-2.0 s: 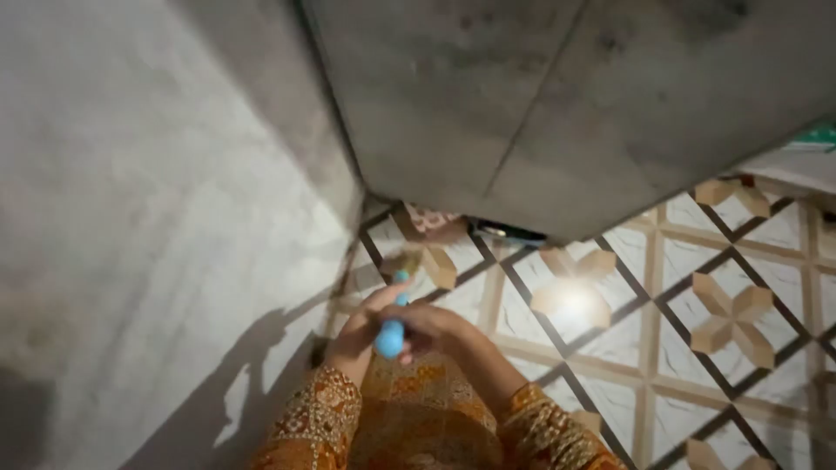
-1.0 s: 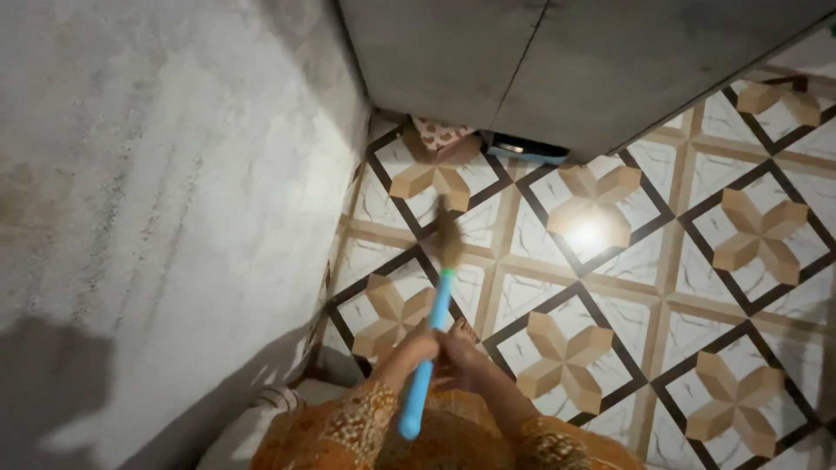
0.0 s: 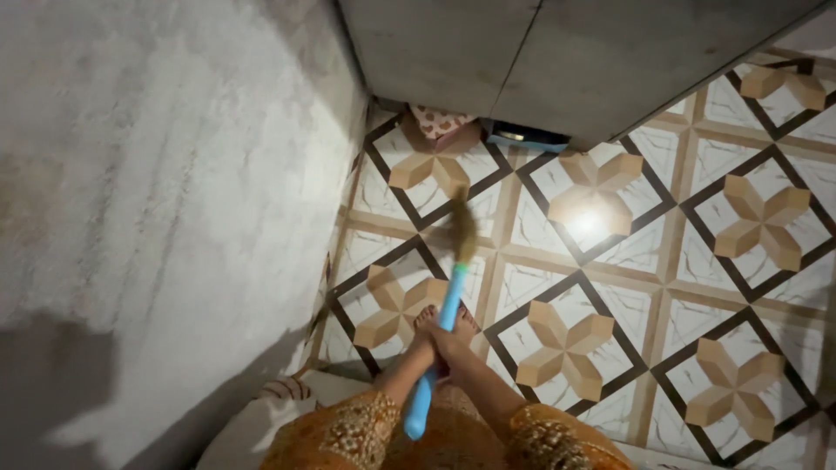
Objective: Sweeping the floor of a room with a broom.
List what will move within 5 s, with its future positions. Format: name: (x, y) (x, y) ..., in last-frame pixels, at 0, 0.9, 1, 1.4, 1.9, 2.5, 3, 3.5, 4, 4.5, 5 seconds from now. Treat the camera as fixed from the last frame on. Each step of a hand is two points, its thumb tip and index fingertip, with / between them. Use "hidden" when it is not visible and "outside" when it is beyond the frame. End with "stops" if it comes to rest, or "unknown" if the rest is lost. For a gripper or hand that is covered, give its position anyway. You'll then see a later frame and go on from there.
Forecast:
grass broom with blue handle: (452, 300) (423, 320) (448, 310) (402, 280) (457, 317) (388, 299) (466, 309) (402, 326) (456, 318) (434, 336) (481, 324)
left hand: (456, 335)/(441, 321) (429, 358)/(419, 358) (445, 331)/(431, 323) (402, 326)/(399, 323) (449, 355)/(451, 371) (382, 342)/(381, 324) (460, 367)/(451, 344) (420, 370)/(413, 369) (456, 373)/(448, 360) (447, 376)/(435, 370) (478, 373)/(475, 357)
right hand: (428, 325)/(452, 317) (405, 344)/(406, 362) (425, 330)/(427, 352) (394, 325)/(397, 328) (446, 342)/(445, 345) (389, 345)/(385, 348) (449, 336)/(453, 360) (404, 362)/(411, 368) (436, 359)/(442, 380) (431, 377)/(437, 397) (462, 363)/(468, 363)

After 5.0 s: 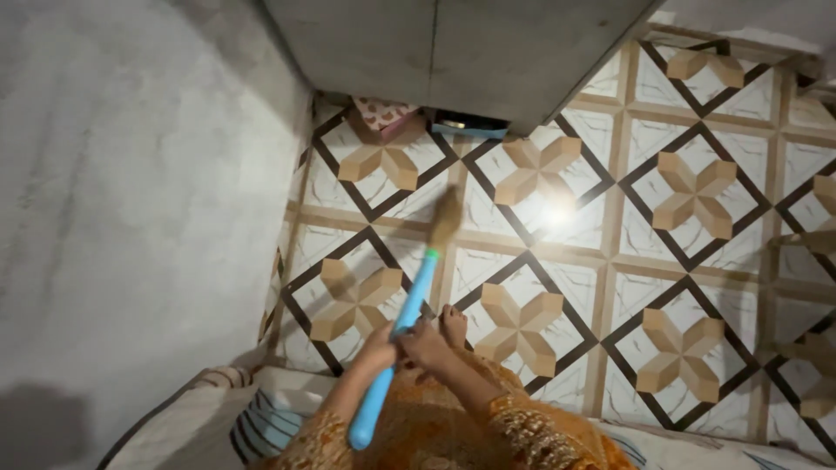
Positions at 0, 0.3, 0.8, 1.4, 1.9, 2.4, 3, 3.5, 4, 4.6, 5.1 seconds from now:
grass broom with blue handle: (417, 294) (396, 296) (442, 290) (468, 301) (425, 283) (430, 291) (402, 333) (326, 401) (362, 358) (330, 359) (466, 304)
left hand: (414, 340)/(412, 326) (405, 346)/(395, 324) (420, 349)/(421, 311) (445, 346)/(452, 313) (426, 326)/(415, 305) (429, 353)/(419, 317) (422, 367)/(424, 366) (361, 428)/(351, 423) (396, 390)/(387, 384) (377, 404)/(355, 396) (430, 351)/(413, 336)
right hand: (399, 333)/(406, 333) (401, 342)/(406, 341) (431, 334)/(433, 333) (455, 339)/(458, 353) (428, 321)/(437, 341) (425, 336)/(433, 351) (403, 372)/(412, 353) (356, 430)/(373, 426) (396, 395)/(395, 380) (375, 402)/(382, 398) (463, 363)/(473, 369)

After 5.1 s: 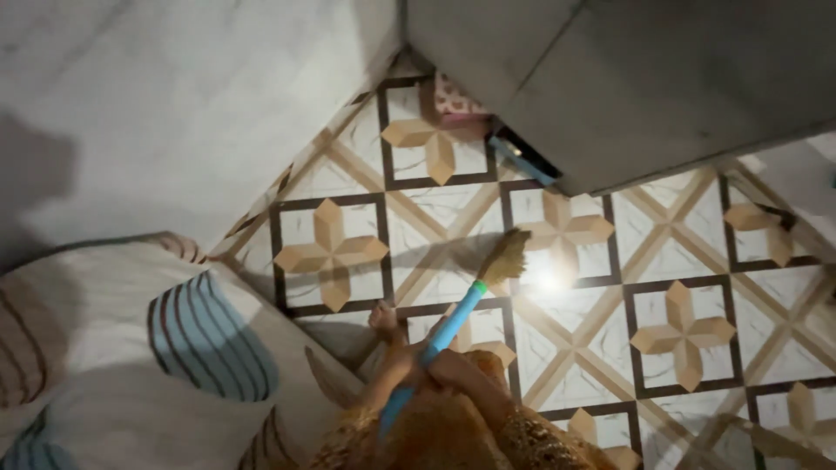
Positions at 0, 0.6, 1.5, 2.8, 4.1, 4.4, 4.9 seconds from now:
grass broom with blue handle: (457, 317) (362, 185) (325, 82) (400, 187) (443, 201) (490, 234) (446, 233)
left hand: (402, 341)/(395, 319) (360, 225)/(355, 222) (313, 132)/(299, 135) (362, 223)/(371, 211) (403, 249)/(414, 210) (449, 260)/(449, 251) (415, 259)/(417, 254)
right hand: (425, 368)/(431, 379) (363, 227)/(365, 233) (281, 91)/(300, 120) (352, 178)/(350, 217) (423, 205)/(422, 220) (472, 235)/(462, 249) (420, 238)/(410, 252)

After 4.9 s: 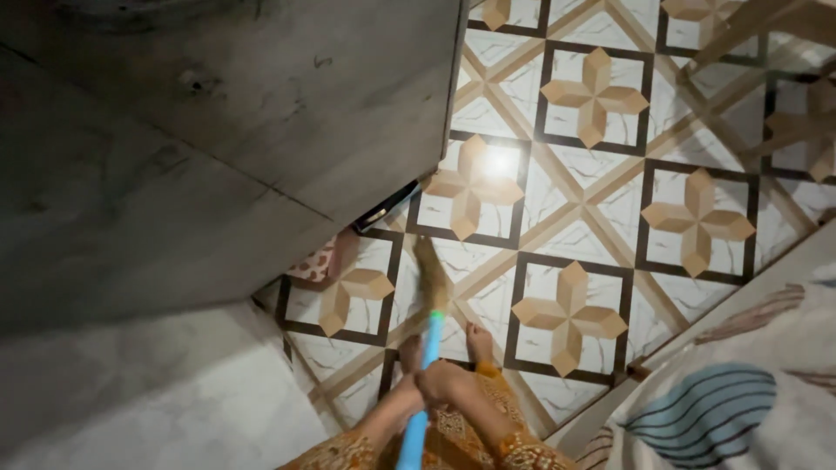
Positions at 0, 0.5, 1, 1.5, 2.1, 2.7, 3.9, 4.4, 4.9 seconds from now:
grass broom with blue handle: (430, 349) (430, 300) (483, 305) (458, 359) (494, 315) (518, 318) (484, 377) outside (504, 433)
left hand: (445, 385)/(441, 376) (414, 348)/(420, 349) (458, 354)/(452, 345) (474, 383)/(483, 389) (486, 354)/(481, 339) (513, 373)/(500, 354) (528, 409)/(514, 407) outside (539, 459)/(538, 457)
right hand: (427, 390)/(437, 401) (403, 348)/(419, 365) (468, 332)/(489, 353) (473, 385)/(478, 353) (484, 388)/(474, 376) (506, 359)/(523, 370) (541, 422)/(542, 414) outside outside

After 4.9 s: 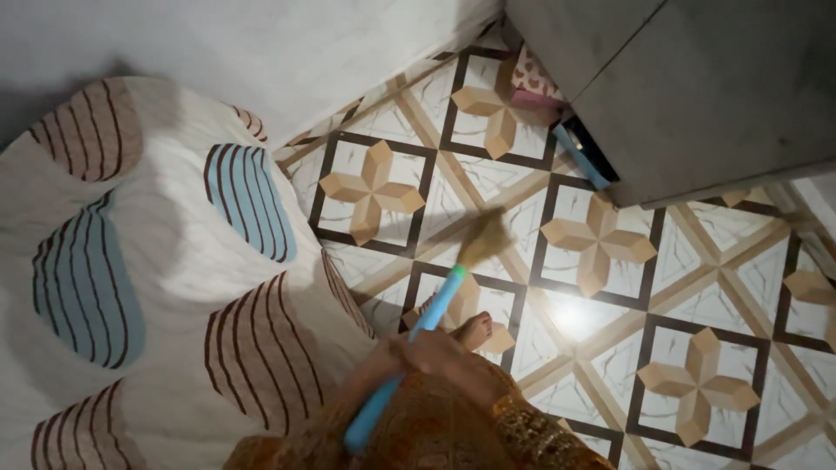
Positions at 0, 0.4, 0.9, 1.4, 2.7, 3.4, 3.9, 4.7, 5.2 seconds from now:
grass broom with blue handle: (434, 311) (347, 299) (393, 280) (315, 246) (442, 290) (451, 266) (489, 304) (506, 291) (568, 304)
left hand: (406, 345)/(405, 343) (360, 328)/(365, 335) (401, 349)/(399, 348) (332, 286)/(331, 285) (436, 328)/(430, 333) (432, 309)/(436, 290) (458, 324)/(463, 298) (478, 325)/(480, 309) (515, 338)/(532, 309)
right hand: (392, 338)/(408, 352) (348, 341)/(359, 343) (359, 331)/(385, 329) (318, 300)/(331, 294) (430, 302)/(429, 310) (432, 299)/(420, 308) (469, 320)/(463, 330) (495, 317)/(488, 326) (533, 331)/(541, 329)

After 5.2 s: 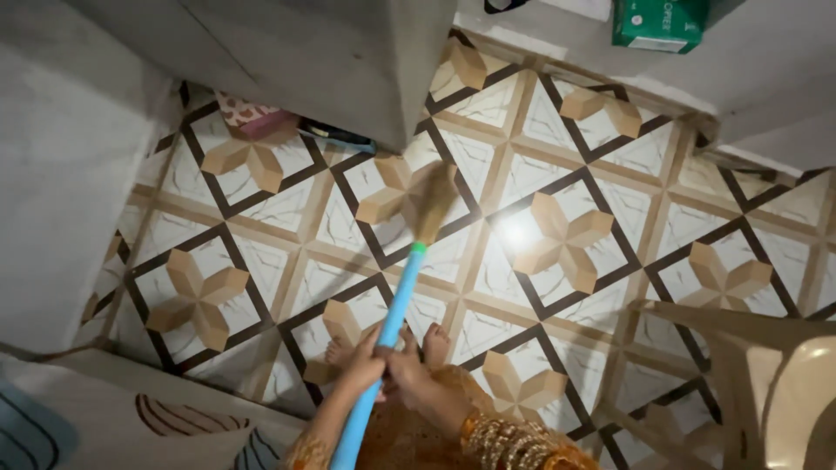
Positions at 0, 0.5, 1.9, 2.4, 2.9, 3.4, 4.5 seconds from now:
grass broom with blue handle: (401, 298) (385, 304) (390, 331) (415, 376) (382, 420) outside (389, 451)
left hand: (380, 359)/(384, 320) (391, 346)/(380, 321) (384, 408)/(373, 366) (426, 427)/(419, 416) outside/(384, 445) outside outside
right hand: (379, 348)/(389, 338) (390, 338)/(384, 342) (381, 402)/(380, 408) (417, 393)/(425, 401) outside/(382, 467) outside outside

